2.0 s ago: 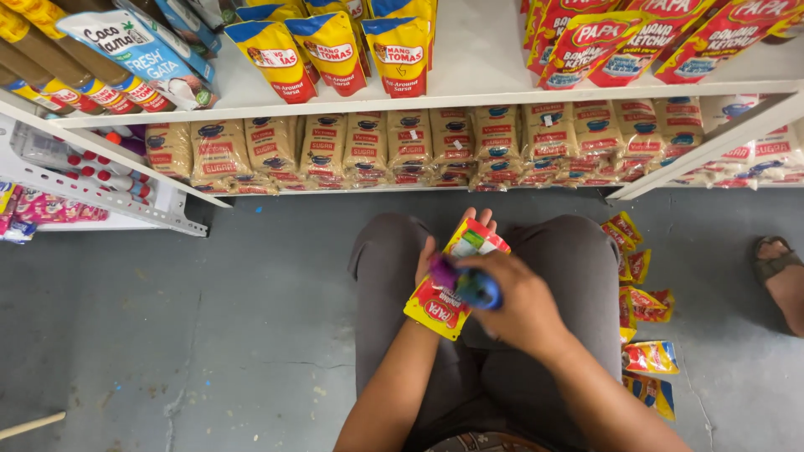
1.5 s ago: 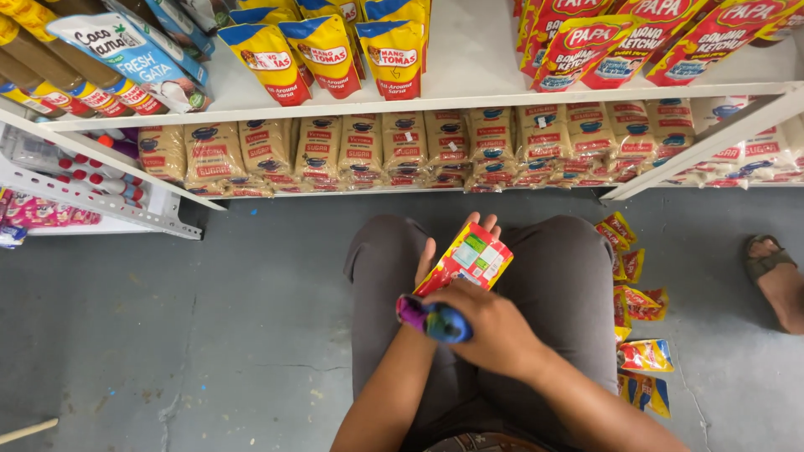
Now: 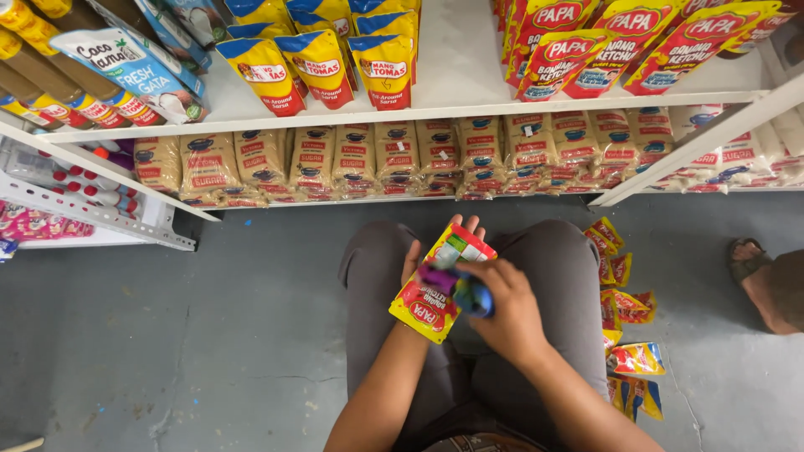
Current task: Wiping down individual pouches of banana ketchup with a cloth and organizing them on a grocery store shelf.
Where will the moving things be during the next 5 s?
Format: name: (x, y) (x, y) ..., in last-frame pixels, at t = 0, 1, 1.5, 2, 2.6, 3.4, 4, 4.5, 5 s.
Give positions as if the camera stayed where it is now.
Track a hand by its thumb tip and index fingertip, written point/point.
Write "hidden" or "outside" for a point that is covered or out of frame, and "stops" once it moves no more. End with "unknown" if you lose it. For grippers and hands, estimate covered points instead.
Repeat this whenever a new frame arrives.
red and yellow banana ketchup pouch: (441, 285) (432, 283) (426, 266) (442, 259) (480, 109) outside outside outside outside
multicolored cloth: (461, 290) (466, 297) (428, 362) (466, 319) (549, 73) outside outside outside (682, 243)
left hand: (414, 240)/(454, 216) (407, 244)/(443, 216) (397, 240)/(422, 225) (411, 241)/(428, 219) (477, 80)/(473, 55) outside outside outside (653, 227)/(661, 231)
right hand: (468, 310)/(458, 266) (464, 319)/(465, 272) (437, 381)/(423, 348) (469, 338)/(465, 287) (533, 94)/(545, 38) outside outside outside (665, 244)/(682, 229)

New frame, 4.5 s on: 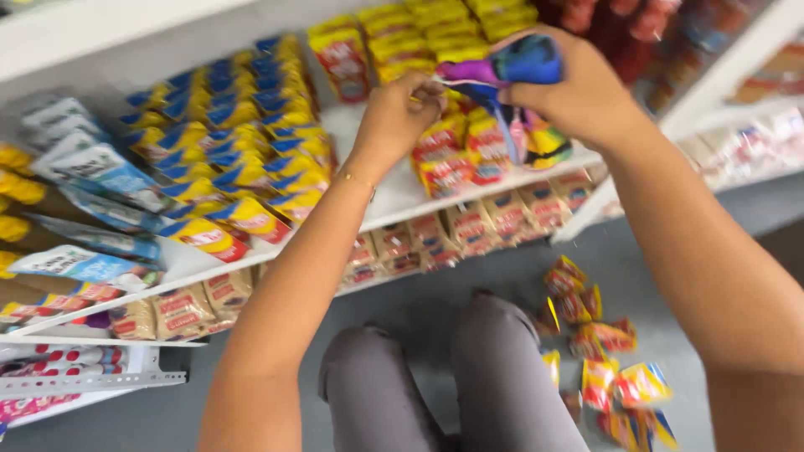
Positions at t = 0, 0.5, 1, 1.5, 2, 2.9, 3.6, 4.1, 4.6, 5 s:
multicolored cloth: (515, 82) (633, 294) (602, 331) (576, 362) (581, 411) (375, 307) (382, 319) (399, 289) (391, 317) (382, 329)
red and yellow banana ketchup pouch: (550, 369) (550, 369) (548, 384) (560, 378) (521, 397) (364, 272) (373, 273) (380, 289) (343, 276) (351, 273)
left hand: (440, 107)/(439, 97) (601, 288)/(610, 288) (578, 315)/(581, 313) (596, 296)/(599, 290) (504, 364)/(527, 295) (345, 272)/(370, 260) (347, 277)/(379, 262) (359, 271)/(389, 264) (307, 282)/(342, 260) (321, 273)/(348, 256)
right hand: (512, 103)/(501, 56) (618, 300)/(631, 279) (533, 354)/(543, 338) (582, 362)/(588, 360) (605, 409)/(554, 332) (379, 321)/(356, 293) (384, 335)/(362, 312) (395, 299)/(382, 280) (392, 327)/(375, 311) (382, 336)/(365, 323)

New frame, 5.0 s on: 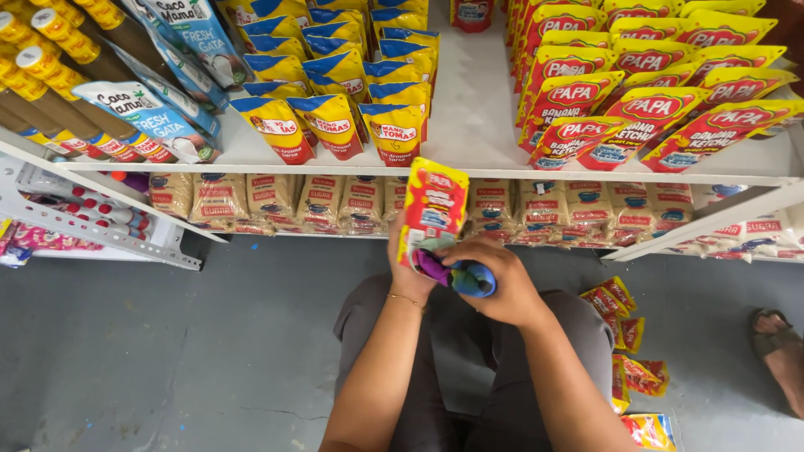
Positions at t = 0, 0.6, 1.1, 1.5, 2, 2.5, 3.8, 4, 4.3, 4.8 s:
multicolored cloth: (460, 275) (502, 238) (476, 258) (525, 234) (515, 219) (473, 245) (485, 243) (499, 236) (504, 235) (507, 234)
red and yellow banana ketchup pouch: (432, 213) (472, 243) (459, 229) (458, 231) (454, 229) (461, 237) (464, 243) stops
left hand: (396, 206)/(426, 198) (450, 211)/(482, 226) (432, 213)/(469, 217) (433, 209)/(465, 213) (432, 209)/(453, 204) (448, 220)/(460, 201) (460, 228)/(470, 203) (466, 237)/(474, 208) (458, 234)/(466, 204) (457, 235)/(467, 210)
right hand: (455, 282)/(446, 263) (493, 250)/(494, 220) (470, 274)/(464, 240) (527, 227)/(543, 205) (511, 232)/(533, 192) (461, 261)/(463, 224) (464, 256)/(474, 218) (478, 240)/(491, 206) (486, 234)/(495, 204) (491, 230)/(498, 204)

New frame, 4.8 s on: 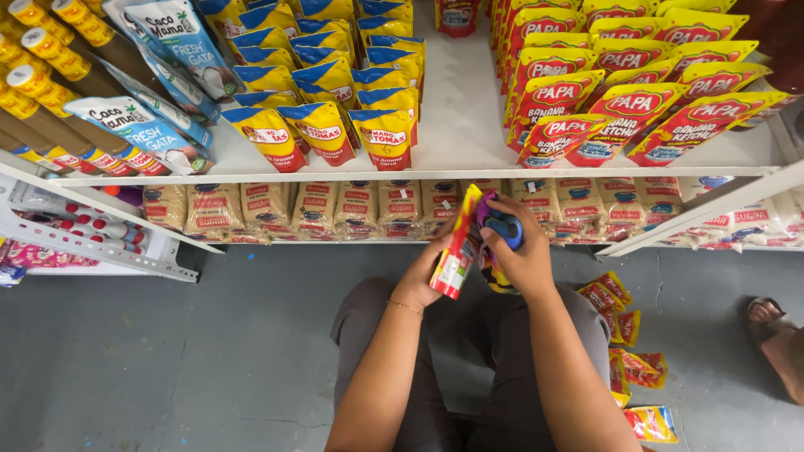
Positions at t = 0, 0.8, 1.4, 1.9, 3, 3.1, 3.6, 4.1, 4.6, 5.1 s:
multicolored cloth: (499, 231) (490, 236) (469, 267) (473, 267) (505, 237) (503, 237) (451, 286) (437, 287) stops
red and yellow banana ketchup pouch: (457, 242) (445, 231) (416, 221) (428, 223) (453, 235) (453, 235) (432, 225) stops
left hand: (450, 234)/(459, 209) (420, 221)/(443, 214) (381, 213)/(409, 202) (399, 211)/(428, 206) (433, 223)/(457, 225) (431, 224)/(456, 227) (397, 224)/(424, 218) stops
right hand: (483, 227)/(488, 202) (470, 238)/(476, 211) (452, 280)/(446, 250) (455, 280)/(449, 251) (486, 236)/(489, 209) (486, 235)/(488, 209) (432, 307)/(426, 268) (419, 299)/(421, 259) stops

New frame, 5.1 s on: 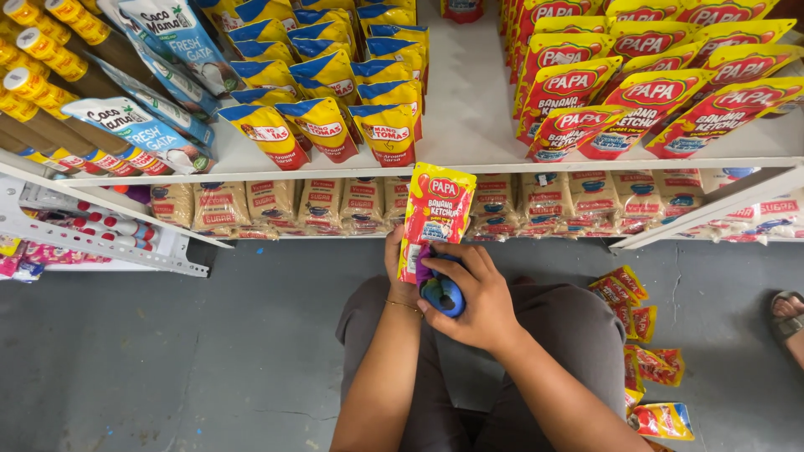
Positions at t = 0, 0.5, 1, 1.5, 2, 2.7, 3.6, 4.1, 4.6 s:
multicolored cloth: (440, 291) (444, 285) (519, 235) (453, 280) (455, 275) (465, 275) (500, 249) (512, 240) (476, 257)
red and yellow banana ketchup pouch: (436, 223) (441, 223) (475, 249) (450, 226) (446, 220) (418, 213) (472, 245) (457, 230) (456, 225)
left hand: (395, 226)/(429, 212) (403, 225)/(432, 216) (469, 245)/(485, 218) (424, 215)/(454, 214) (428, 210)/(433, 188) (384, 213)/(412, 199) (461, 226)/(479, 211) (426, 227)/(453, 219) (456, 227)/(455, 193)
right hand: (419, 300)/(422, 262) (424, 295)/(427, 259) (505, 226)/(513, 199) (435, 301)/(430, 262) (439, 292)/(436, 256) (452, 290)/(445, 257) (480, 254)/(482, 223) (499, 228)/(503, 206) (443, 267)/(462, 212)

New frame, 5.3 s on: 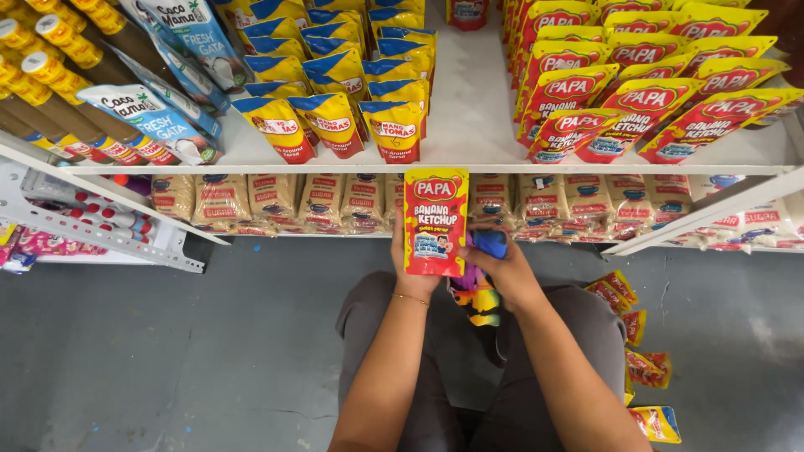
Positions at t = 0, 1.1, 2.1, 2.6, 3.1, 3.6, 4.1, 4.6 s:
multicolored cloth: (482, 264) (459, 274) (501, 241) (498, 241) (465, 271) (452, 286) (467, 277) (491, 247)
red and yellow banana ketchup pouch: (435, 222) (449, 228) (458, 246) (442, 237) (413, 224) (433, 227) (453, 232) (461, 244)
left hand: (391, 207)/(424, 197) (427, 216)/(452, 217) (442, 232)/(465, 229) (414, 222)/(446, 215) (380, 212)/(411, 200) (408, 220)/(424, 208) (426, 219)/(456, 215) (446, 234)/(466, 223)
right hand: (450, 254)/(468, 228) (453, 288)/(440, 259) (489, 249)/(489, 221) (487, 251)/(484, 221) (458, 284)/(447, 258) (442, 294)/(435, 272) (455, 292)/(447, 264) (478, 261)/(477, 230)

